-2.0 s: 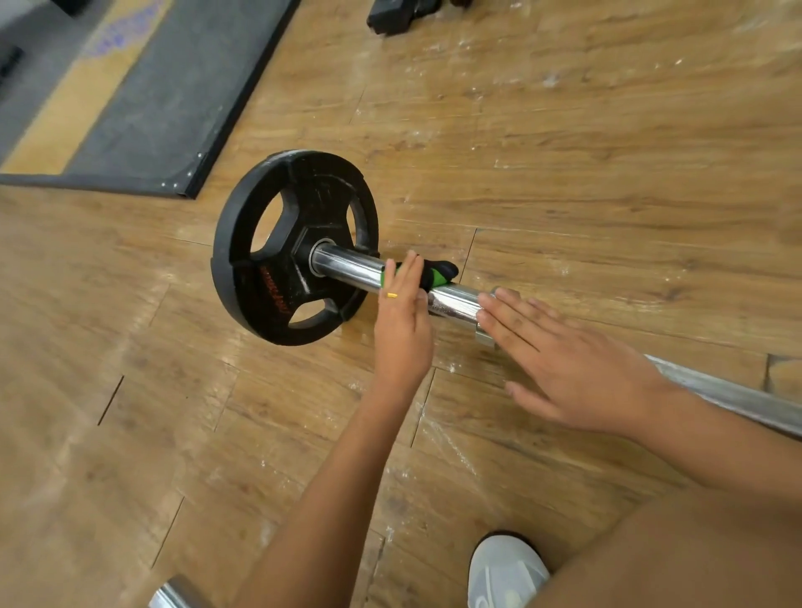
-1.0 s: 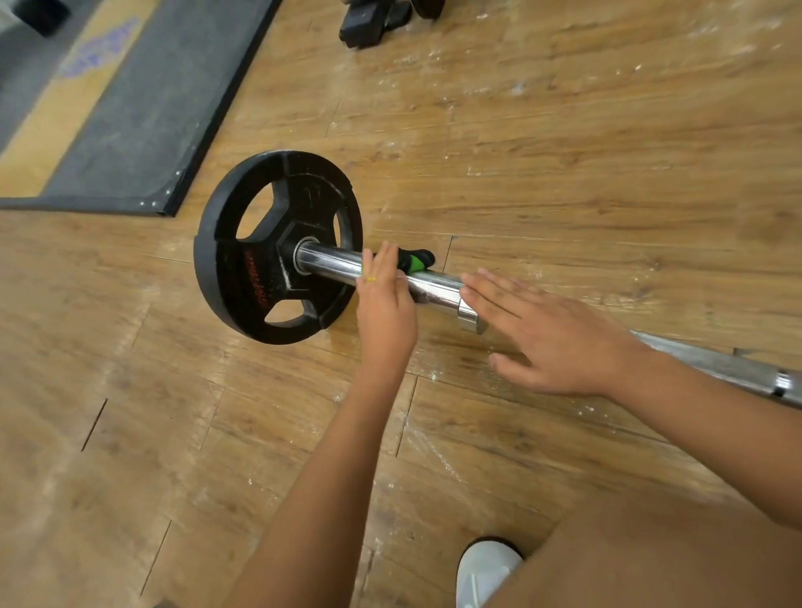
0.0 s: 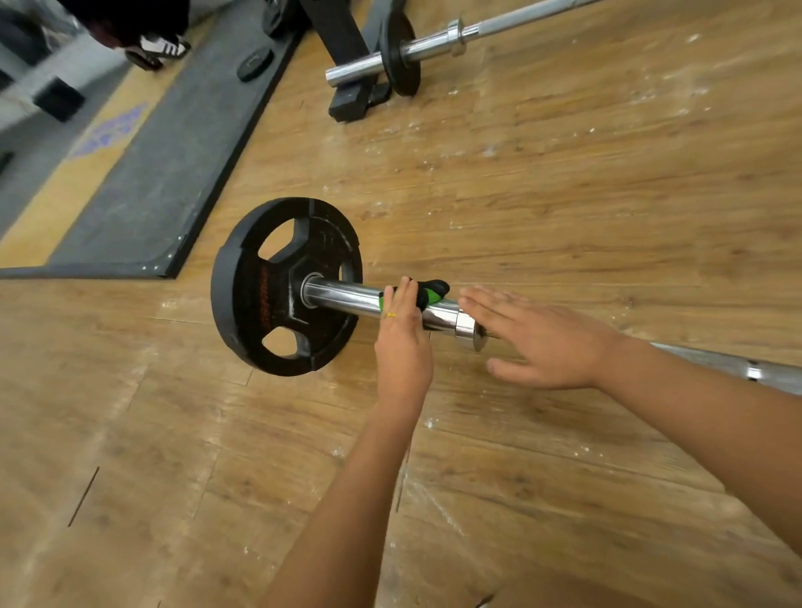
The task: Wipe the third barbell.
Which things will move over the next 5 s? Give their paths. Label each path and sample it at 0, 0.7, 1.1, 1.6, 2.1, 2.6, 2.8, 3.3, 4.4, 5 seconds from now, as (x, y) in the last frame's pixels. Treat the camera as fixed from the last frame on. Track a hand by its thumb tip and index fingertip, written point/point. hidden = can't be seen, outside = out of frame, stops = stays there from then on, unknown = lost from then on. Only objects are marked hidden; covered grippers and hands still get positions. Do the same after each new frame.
green and black cloth: (422, 295) (414, 271) (411, 265) (410, 269) (429, 285) (440, 282) (440, 282) (446, 288) (432, 283) (455, 264)
steel barbell with large black plate: (464, 321) (473, 300) (471, 295) (471, 298) (469, 312) (471, 306) (470, 306) (470, 311) (466, 312) (474, 285)
left hand: (412, 312)/(412, 279) (403, 283)/(407, 260) (397, 267)/(408, 261) (399, 271)/(408, 262) (415, 295)/(426, 274) (426, 293)/(432, 265) (427, 290)/(432, 263) (432, 300)/(439, 272) (419, 281)/(425, 270) (449, 280)/(446, 252)
right hand: (488, 357)/(463, 286) (474, 339)/(476, 259) (480, 334)/(477, 254) (483, 342)/(476, 261) (478, 360)/(471, 275) (475, 352)/(473, 268) (475, 353)/(474, 266) (476, 359)/(471, 273) (475, 364)/(470, 279) (491, 325)/(481, 245)

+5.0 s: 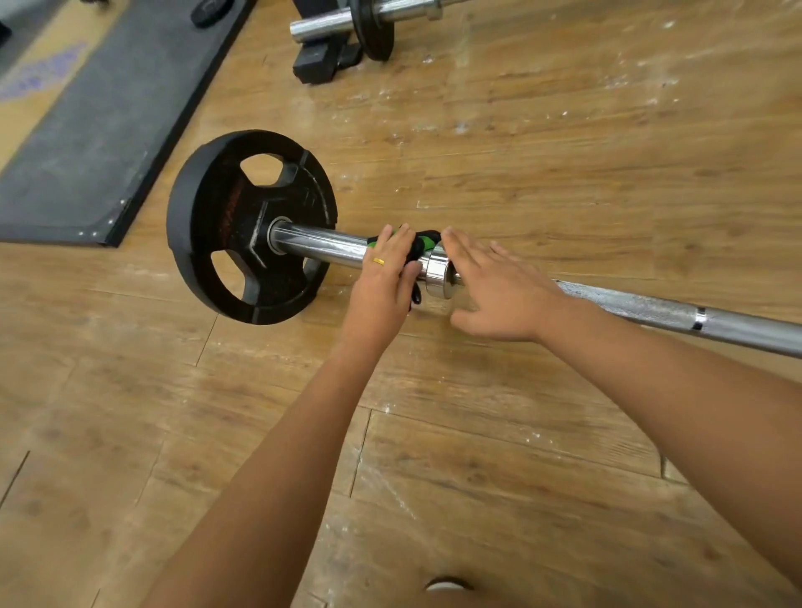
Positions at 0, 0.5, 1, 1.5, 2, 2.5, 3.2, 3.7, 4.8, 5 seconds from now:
green and black cloth: (417, 246) (426, 219) (431, 203) (438, 208) (458, 231) (448, 254) (443, 285) (429, 306) (401, 368) (404, 365)
steel barbell with large black plate: (436, 268) (449, 239) (455, 225) (453, 232) (464, 261) (455, 289) (461, 322) (447, 338) (429, 396) (423, 405)
left hand: (410, 262)/(409, 232) (414, 235)/(421, 203) (418, 212)/(424, 182) (422, 214)/(429, 185) (442, 242)/(455, 208) (433, 258)/(440, 237) (436, 292)/(443, 287) (417, 324)/(423, 283) (384, 395)/(393, 348) (390, 381)/(401, 342)
right hand: (451, 311)/(445, 226) (459, 275)/(458, 195) (465, 254)/(466, 181) (467, 262)/(465, 188) (506, 295)/(518, 226) (499, 327)/(505, 246) (489, 368)/(494, 276) (476, 377)/(494, 292) (477, 430)/(482, 357) (474, 443)/(479, 371)

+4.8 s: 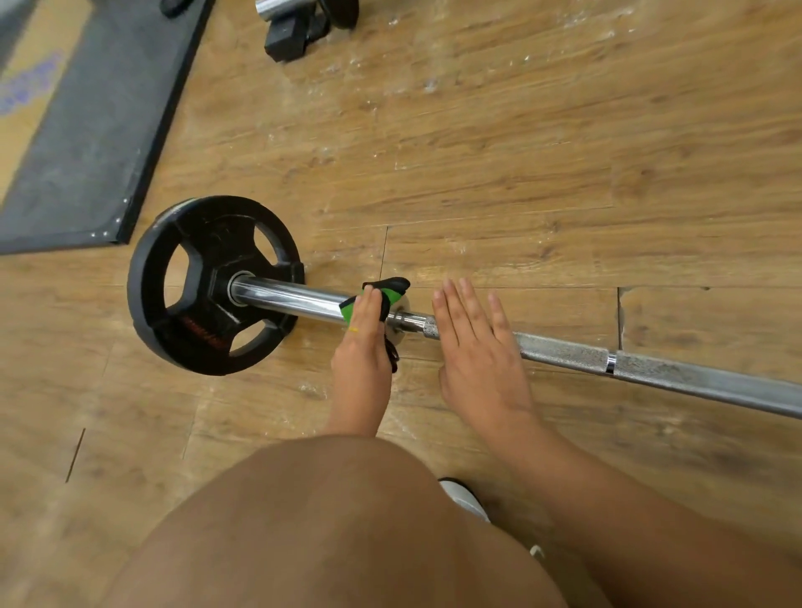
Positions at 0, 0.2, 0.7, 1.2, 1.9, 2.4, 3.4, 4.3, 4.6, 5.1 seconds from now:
green and black cloth: (382, 305) (385, 301) (382, 314) (398, 269) (405, 230) (412, 210) (412, 210) (416, 214) (464, 206) (450, 235)
steel barbell with large black plate: (406, 322) (401, 330) (403, 327) (410, 291) (427, 244) (431, 226) (434, 225) (451, 235) (486, 242) (507, 245)
left hand: (371, 328)/(374, 288) (374, 316)/(380, 282) (381, 311)/(381, 288) (387, 277)/(394, 252) (400, 252)/(396, 218) (402, 239)/(400, 199) (405, 242)/(405, 203) (414, 218)/(407, 184) (454, 228)/(467, 188) (451, 251)/(456, 218)
right hand: (450, 348)/(446, 283) (448, 358)/(444, 295) (446, 356)/(445, 291) (446, 321)/(454, 253) (461, 269)/(466, 198) (470, 255)/(471, 183) (471, 253)/(470, 178) (650, 285)/(649, 214) (664, 291)/(651, 213) (651, 301)/(645, 215)

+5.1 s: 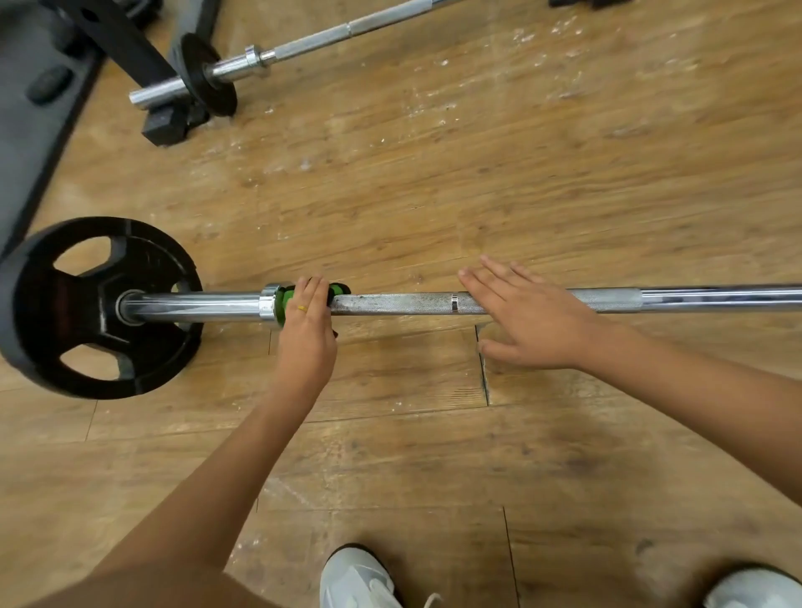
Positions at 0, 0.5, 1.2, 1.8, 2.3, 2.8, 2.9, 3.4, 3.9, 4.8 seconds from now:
green and black cloth: (316, 298) (320, 295) (316, 296) (329, 307) (310, 323) (315, 354) (312, 359) (302, 377) (308, 395) (341, 384)
steel barbell with large black plate: (357, 303) (350, 302) (343, 304) (349, 314) (337, 334) (347, 362) (347, 368) (341, 389) (341, 410) (361, 397)
left hand: (318, 312)/(320, 281) (301, 329)/(313, 273) (300, 329)/(305, 270) (311, 345)/(314, 283) (294, 359)/(296, 299) (300, 381)/(308, 332) (291, 384)/(302, 334) (287, 394)/(296, 357) (301, 419)/(300, 378) (323, 397)/(333, 371)
right hand: (479, 337)/(464, 266) (482, 334)/(465, 261) (483, 337)/(473, 269) (483, 351)/(472, 280) (484, 376)/(473, 304) (489, 408)/(473, 333) (489, 414)/(471, 339) (490, 435)/(468, 362) (495, 452)/(467, 387) (500, 440)/(469, 377)

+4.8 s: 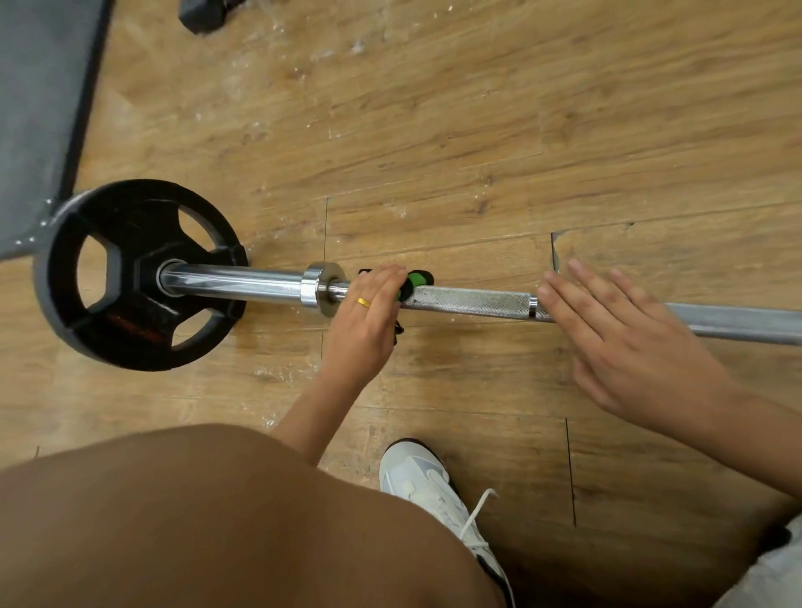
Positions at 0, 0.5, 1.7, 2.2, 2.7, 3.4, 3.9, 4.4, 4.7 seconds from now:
green and black cloth: (405, 286) (376, 252) (392, 194) (415, 178) (432, 176) (419, 185) (419, 211) (421, 235) (445, 230)
steel barbell with large black plate: (427, 298) (411, 265) (420, 201) (435, 185) (450, 180) (442, 199) (441, 223) (444, 241) (460, 248)
left hand: (385, 299)/(396, 272) (358, 263)/(367, 238) (372, 222)/(382, 178) (386, 217)/(405, 163) (411, 207)/(432, 163) (407, 194)/(423, 170) (403, 221)/(419, 197) (404, 251)/(422, 220) (421, 242)/(442, 205)
right hand: (580, 349)/(552, 279) (575, 318)/(557, 242) (581, 242)/(558, 161) (580, 227)/(559, 141) (576, 221)/(561, 132) (577, 236)/(565, 156) (575, 270)/(563, 189) (585, 294)/(559, 215) (580, 308)/(558, 223)

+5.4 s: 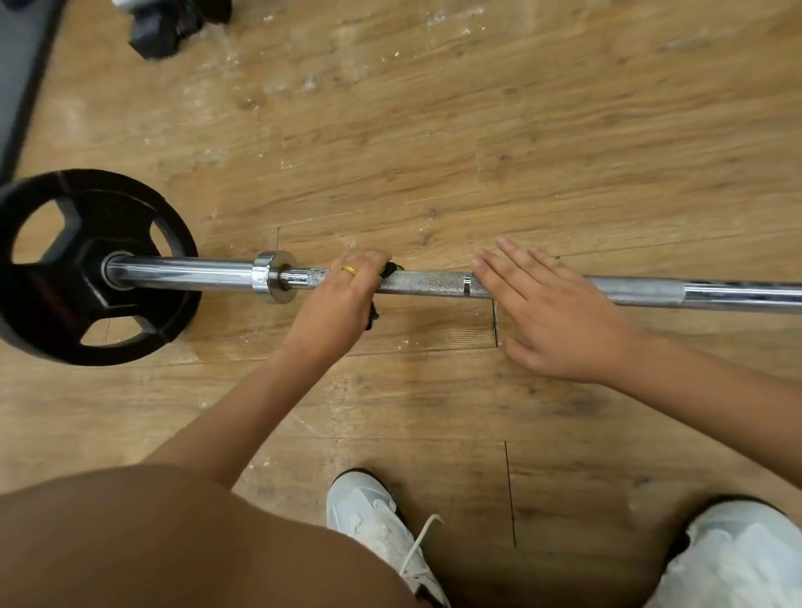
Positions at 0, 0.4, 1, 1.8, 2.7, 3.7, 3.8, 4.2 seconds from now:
green and black cloth: (380, 275) (372, 268) (345, 259) (364, 249) (381, 206) (362, 206) (374, 213) (370, 232)
steel barbell with large black plate: (395, 282) (392, 278) (383, 273) (385, 259) (398, 210) (387, 214) (393, 219) (391, 244)
left hand: (356, 296)/(379, 258) (349, 302)/(373, 257) (327, 275)/(341, 244) (343, 275)/(363, 236) (352, 222)/(377, 181) (346, 218)/(359, 199) (357, 232)/(372, 200) (353, 246)/(368, 223)
right hand: (508, 334)/(484, 259) (509, 337)/(481, 252) (510, 328)/(486, 251) (509, 307)/(486, 230) (503, 254)/(485, 166) (502, 257)/(488, 171) (502, 262)/(488, 179) (509, 289)/(488, 212)

